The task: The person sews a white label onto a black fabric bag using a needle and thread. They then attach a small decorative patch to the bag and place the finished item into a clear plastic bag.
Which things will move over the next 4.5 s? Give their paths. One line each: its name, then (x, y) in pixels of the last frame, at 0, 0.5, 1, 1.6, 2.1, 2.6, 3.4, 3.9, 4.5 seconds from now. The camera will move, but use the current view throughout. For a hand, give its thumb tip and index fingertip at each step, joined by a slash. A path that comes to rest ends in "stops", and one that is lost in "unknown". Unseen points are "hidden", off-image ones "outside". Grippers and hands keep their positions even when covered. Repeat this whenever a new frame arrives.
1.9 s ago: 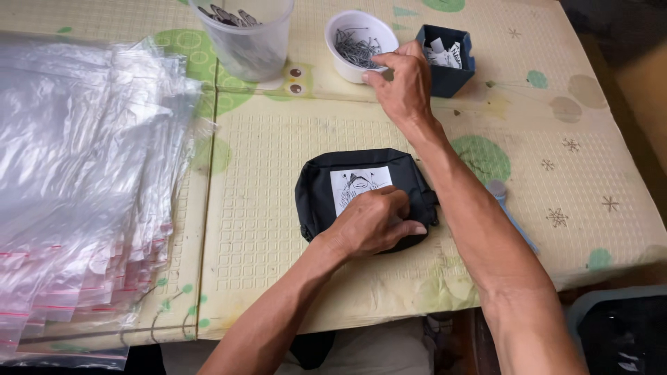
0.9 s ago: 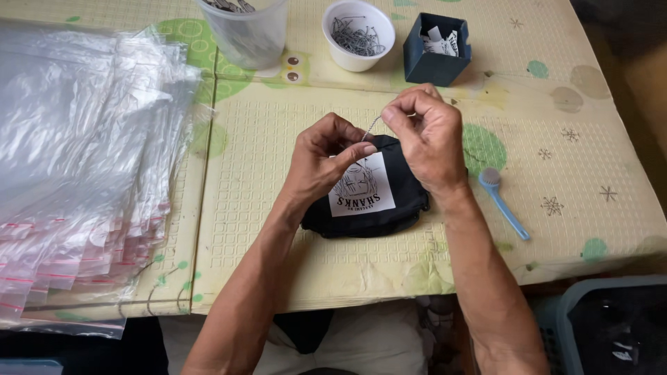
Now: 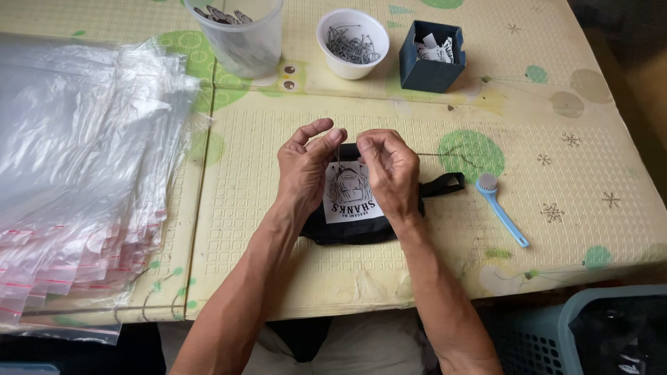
thin grey tag string: (339, 156) (344, 146) (342, 152) (349, 159) (343, 153) (352, 150) (353, 146) (357, 156) (353, 150)
left hand: (340, 132)/(330, 122) (347, 133)/(337, 124) (342, 133)/(331, 126) (346, 137)/(331, 130) (351, 139)/(333, 129) (352, 142)/(338, 133) (346, 137)/(335, 126) (347, 141)/(334, 128) (352, 143)/(338, 130)
right hand: (363, 140)/(356, 146) (341, 149)/(347, 147) (349, 152)/(352, 148) (361, 142)/(346, 147) (344, 158)/(345, 145) (349, 153)/(354, 146) (361, 150)/(357, 151) (368, 144)/(350, 143) (355, 152)/(355, 147)

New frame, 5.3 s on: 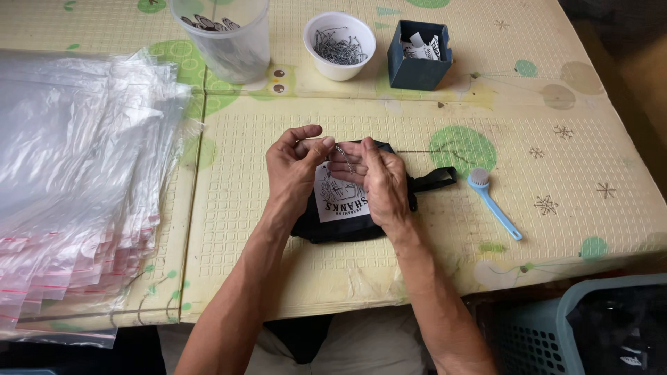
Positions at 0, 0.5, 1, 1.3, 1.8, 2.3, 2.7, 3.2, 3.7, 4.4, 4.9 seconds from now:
left hand: (335, 139)/(321, 129) (339, 144)/(327, 132) (343, 150)/(330, 133) (336, 147)/(326, 134) (335, 148)/(325, 135) (336, 149)/(327, 136) (338, 148)/(328, 137) (338, 145)/(326, 132) (339, 147)/(328, 135) (340, 148)/(333, 137) (338, 149)/(332, 139)
right hand: (367, 138)/(340, 148) (345, 152)/(343, 149) (343, 155)/(342, 151) (341, 157)/(344, 148) (348, 151)/(344, 155) (343, 154)/(346, 152) (342, 152)/(344, 152) (351, 150)/(349, 153) (348, 153)/(348, 155) (348, 151)/(345, 158) (346, 157)/(344, 155)

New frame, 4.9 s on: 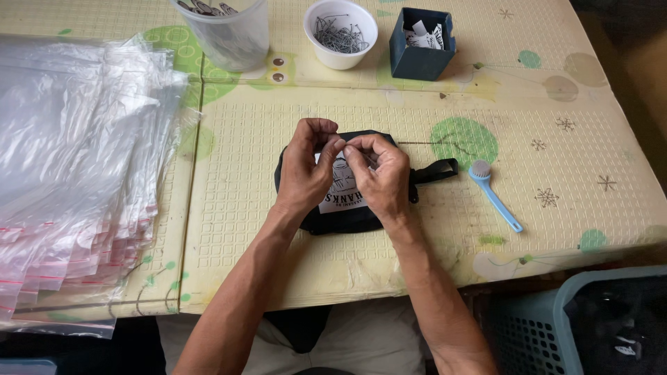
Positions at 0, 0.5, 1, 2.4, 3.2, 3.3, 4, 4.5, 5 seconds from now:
thin grey tag string: (346, 144) (427, 181) (413, 206) (404, 210) (395, 201) stops
left hand: (339, 140)/(333, 129) (376, 176)/(371, 165) (396, 221)/(398, 210) (393, 217)/(395, 210) (390, 204)/(389, 199) (390, 203)/(389, 200) (389, 200)/(382, 187) (389, 198)/(382, 192) (390, 198)/(388, 197)
right hand: (348, 147)/(345, 146) (433, 185)/(430, 183) (416, 207)/(416, 206) (405, 211)/(407, 207) (398, 205)/(397, 202) stops

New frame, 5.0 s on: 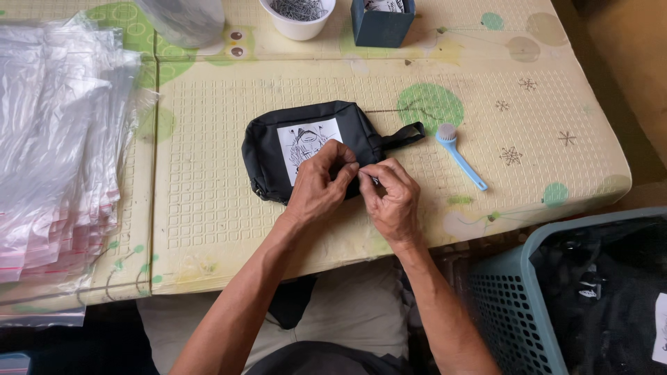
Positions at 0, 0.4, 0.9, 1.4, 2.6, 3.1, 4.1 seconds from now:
left hand: (355, 165)/(354, 164) (356, 170)/(353, 158) (354, 172)/(351, 160) (355, 171)/(351, 161) (354, 171)/(347, 165) (354, 170)/(346, 164) (351, 158)/(338, 152)
right hand: (362, 170)/(360, 171) (363, 170)/(361, 170) (373, 169)/(365, 156) (372, 179)/(374, 183) (376, 178)/(376, 169) (375, 173)/(370, 171) (366, 167)/(362, 170)

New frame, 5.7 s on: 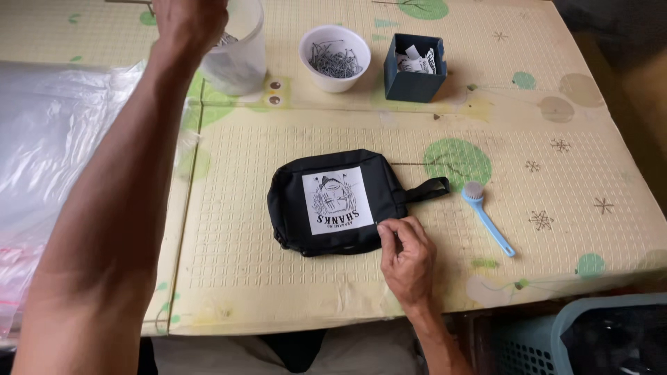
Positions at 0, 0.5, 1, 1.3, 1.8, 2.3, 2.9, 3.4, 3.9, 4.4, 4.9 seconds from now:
bear-shaped paper tag: hidden hidden hidden (221, 6) (213, 8) (206, 7) (214, 11) (211, 13) (206, 8) (278, 67) (350, 187)
left hand: (202, 11)/outside (216, 33)/(204, 13) (218, 32)/(207, 14) outside (171, 6)/outside (172, 5)/outside (188, 17)/outside (204, 35)/outside (172, 3)/(188, 6) (254, 63)/(273, 54) (339, 182)/(341, 182)

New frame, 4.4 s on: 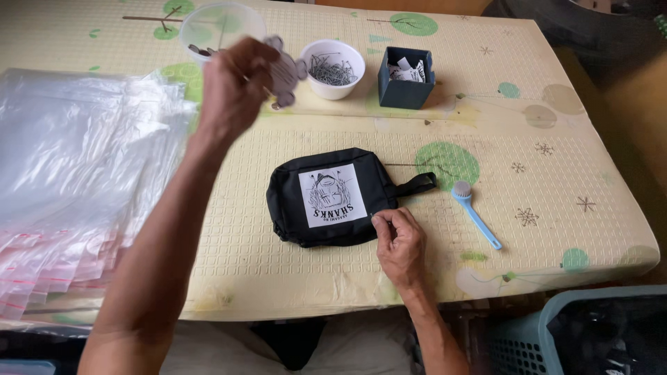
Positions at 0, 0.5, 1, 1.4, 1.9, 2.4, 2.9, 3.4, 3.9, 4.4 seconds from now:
bear-shaped paper tag: (281, 72) (346, 180) (355, 217) (350, 214) (362, 209) (359, 206) (363, 207) (367, 210) (373, 226) (373, 220)
left hand: (260, 68)/(277, 60) (336, 175)/(338, 176) (360, 209)/(356, 193) (354, 204)/(360, 197) (360, 221)/(360, 209) (354, 210)/(342, 213) (358, 212)/(351, 216) (360, 217)/(355, 220) (366, 220)/(370, 212) (366, 215)/(371, 200)

